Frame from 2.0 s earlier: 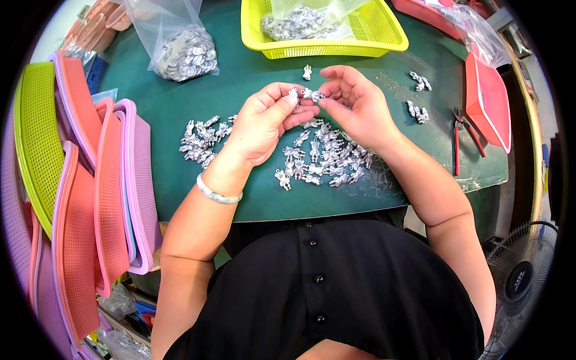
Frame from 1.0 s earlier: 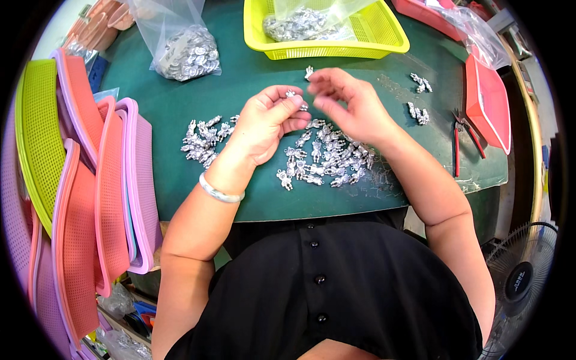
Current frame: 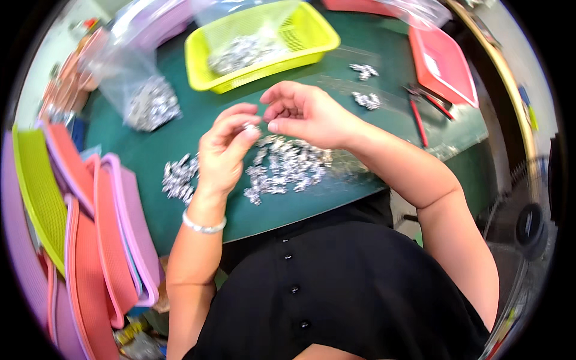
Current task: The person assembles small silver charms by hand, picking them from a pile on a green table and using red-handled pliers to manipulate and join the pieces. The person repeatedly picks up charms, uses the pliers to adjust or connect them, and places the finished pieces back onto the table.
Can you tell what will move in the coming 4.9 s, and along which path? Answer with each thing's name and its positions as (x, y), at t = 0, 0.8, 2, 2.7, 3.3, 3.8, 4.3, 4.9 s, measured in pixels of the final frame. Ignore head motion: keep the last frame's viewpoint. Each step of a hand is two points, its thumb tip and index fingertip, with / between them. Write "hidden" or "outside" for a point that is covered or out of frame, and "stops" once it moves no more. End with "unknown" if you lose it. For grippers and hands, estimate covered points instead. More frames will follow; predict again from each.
red-handled pliers: (423, 104) (419, 103) (337, 167) (330, 165) (325, 157) (329, 156) (327, 156) (321, 149)
small silver bear charm: (251, 130) (270, 141) (292, 163) (292, 167) (284, 159) (284, 155) (286, 157) (281, 152)
left hand: (254, 130)/(256, 121) (269, 145)/(280, 137) (293, 167)/(298, 160) (292, 166)/(293, 160) (287, 159)/(285, 159) (288, 157)/(289, 161) (291, 158)/(291, 162) (285, 155)/(286, 159)
right hand: (272, 128)/(263, 107) (424, 119)/(430, 98) (347, 180)/(342, 164) (345, 175)/(338, 160) (340, 164)/(334, 154) (339, 169)/(337, 159) (340, 164)/(335, 158) (339, 155)/(333, 145)

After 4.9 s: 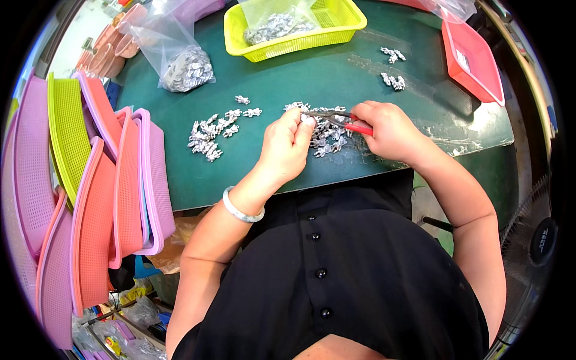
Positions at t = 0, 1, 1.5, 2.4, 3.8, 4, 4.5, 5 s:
red-handled pliers: (345, 121) (449, 93) (456, 99) stops
small silver bear charm: (305, 118) (298, 105) (294, 97) (291, 86) (294, 86) (294, 88) stops
left hand: (309, 122)/(310, 126) (292, 111)/(310, 96) (282, 94)/(303, 87) (280, 81)/(297, 78) (284, 89)/(290, 79) (287, 91)/(292, 78) (287, 91)/(290, 76) (284, 89)/(287, 76)
right hand: (362, 129)/(357, 118) (444, 96)/(455, 80) (328, 99)/(322, 85) (297, 96)/(297, 90) (304, 91)/(301, 90) (304, 94)/(303, 89) stops

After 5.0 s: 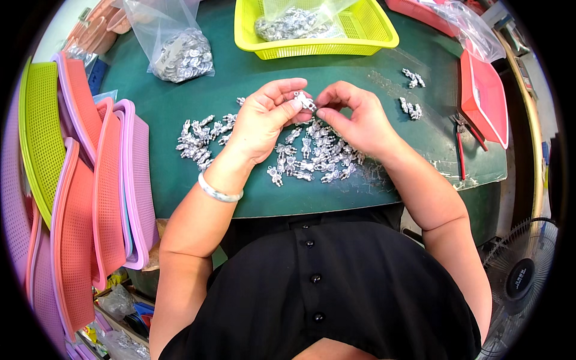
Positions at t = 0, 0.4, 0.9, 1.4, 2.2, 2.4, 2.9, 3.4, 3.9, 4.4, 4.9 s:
small silver bear charm: (306, 103) (273, 115) hidden hidden hidden hidden hidden hidden hidden hidden hidden
small silver bear charm: hidden (302, 121) (301, 124) (303, 107) (307, 103) (307, 104) (301, 99) (298, 102) (288, 128) hidden hidden
small silver bear charm: hidden hidden hidden hidden hidden hidden hidden (317, 117) (320, 111) (308, 101) (301, 101)
left hand: (298, 100)/(303, 84) (282, 94)/(290, 88) (290, 130)/(289, 120) (291, 105)/(290, 109) (292, 101)/(299, 100) (297, 103)/(301, 100) (294, 99)/(299, 90) (294, 101)/(298, 85) (298, 107)/(301, 105) (306, 105)/(309, 102) (302, 107)/(308, 97)
right hand: (322, 113)/(323, 103) (317, 121)/(318, 109) (315, 124)/(317, 122) (315, 116)/(309, 99) (320, 111)/(312, 95) (318, 112)/(314, 95) (323, 117)/(315, 92) (328, 116)/(318, 95) (332, 113)/(318, 89) (315, 113)/(313, 83) (455, 145)/(474, 128)

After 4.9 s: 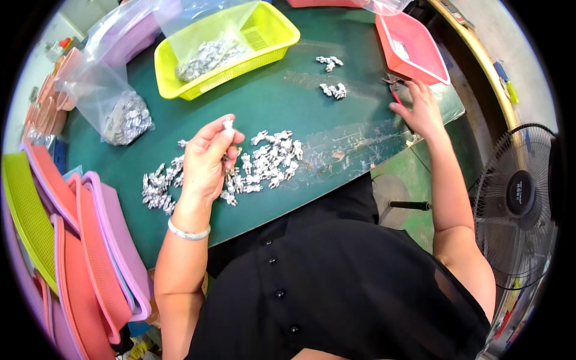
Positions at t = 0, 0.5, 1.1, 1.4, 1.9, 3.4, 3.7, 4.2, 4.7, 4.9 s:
red-handled pliers: (394, 89) (394, 89) (403, 102) (367, 106) (267, 147) (285, 161) (281, 157) (385, 105) (396, 101) (396, 101)
small silver bear charm: hidden hidden hidden hidden hidden hidden hidden (229, 176) (243, 167) (245, 169)
small silver bear charm: (229, 125) (239, 137) (244, 141) (245, 132) (216, 143) (237, 163) (233, 159) (221, 144) (240, 134) (241, 135)
left hand: (230, 130)/(234, 119) (239, 141)/(244, 128) (242, 145)/(247, 134) (244, 139)/(248, 123) (220, 148)/(216, 128) (242, 168)/(238, 178) (236, 166)/(240, 172) (218, 154)/(233, 136) (229, 141)/(253, 124) (229, 140)/(254, 125)
right hand: (395, 105)/(409, 82) (405, 106)/(411, 80) (415, 111)/(410, 92) (371, 116)/(359, 94) (285, 158)/(280, 127) (299, 171)/(294, 160) (295, 170)/(291, 157) (389, 121)/(394, 96) (334, 115)/(327, 93) (277, 121)/(259, 102)

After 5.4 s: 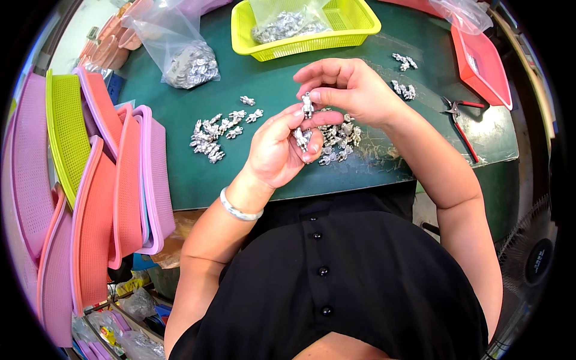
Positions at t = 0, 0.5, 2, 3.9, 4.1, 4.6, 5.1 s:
small silver bear charm: (301, 139) (301, 138) (293, 137) (294, 106) stops
small silver bear charm: (308, 105) (308, 106) (309, 106) (309, 90) stops
left hand: (297, 108)/(322, 103) (301, 112)/(320, 107) (296, 109)/(299, 111) (298, 87)/(301, 90) (299, 88)/(301, 90) (300, 90)/(304, 93) (300, 89)/(306, 93)
right hand: (314, 97)/(298, 81) (315, 98)/(298, 83) (323, 100)/(305, 82) (324, 90)/(310, 74) (322, 89)/(310, 75) (321, 93)/(309, 80) (320, 93)/(308, 80)

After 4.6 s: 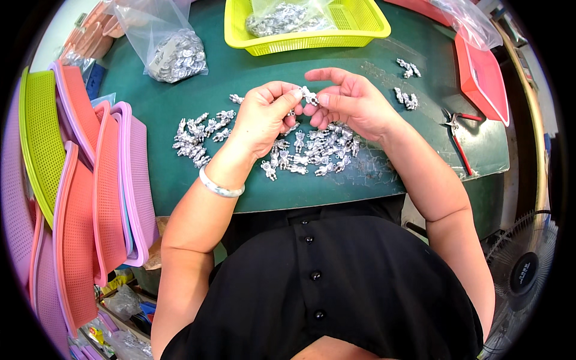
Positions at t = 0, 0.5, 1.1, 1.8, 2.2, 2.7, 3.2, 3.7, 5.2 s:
small silver bear charm: (292, 112) (292, 113) (292, 114) hidden hidden hidden (266, 103) hidden hidden
small silver bear charm: (309, 95) (309, 97) (309, 97) (308, 94) (306, 94) (309, 89) (403, 94) hidden (414, 121)
small silver bear charm: hidden hidden hidden hidden hidden (290, 128) (290, 128) (290, 128) (294, 103)
left hand: (299, 92)/(302, 95) (298, 91)/(304, 95) (300, 93)/(305, 93) (303, 96)/(308, 89) (303, 96)/(309, 90) (298, 92)/(303, 88) (272, 85)/(279, 79) (244, 91)/(245, 84) (282, 96)/(290, 96)
right hand: (322, 97)/(308, 80) (322, 97)/(307, 81) (320, 101)/(307, 82) (319, 102)/(310, 78) (317, 106)/(311, 74) (319, 101)/(318, 70) (407, 101)/(406, 82) (364, 109)/(356, 92) (307, 101)/(298, 88)

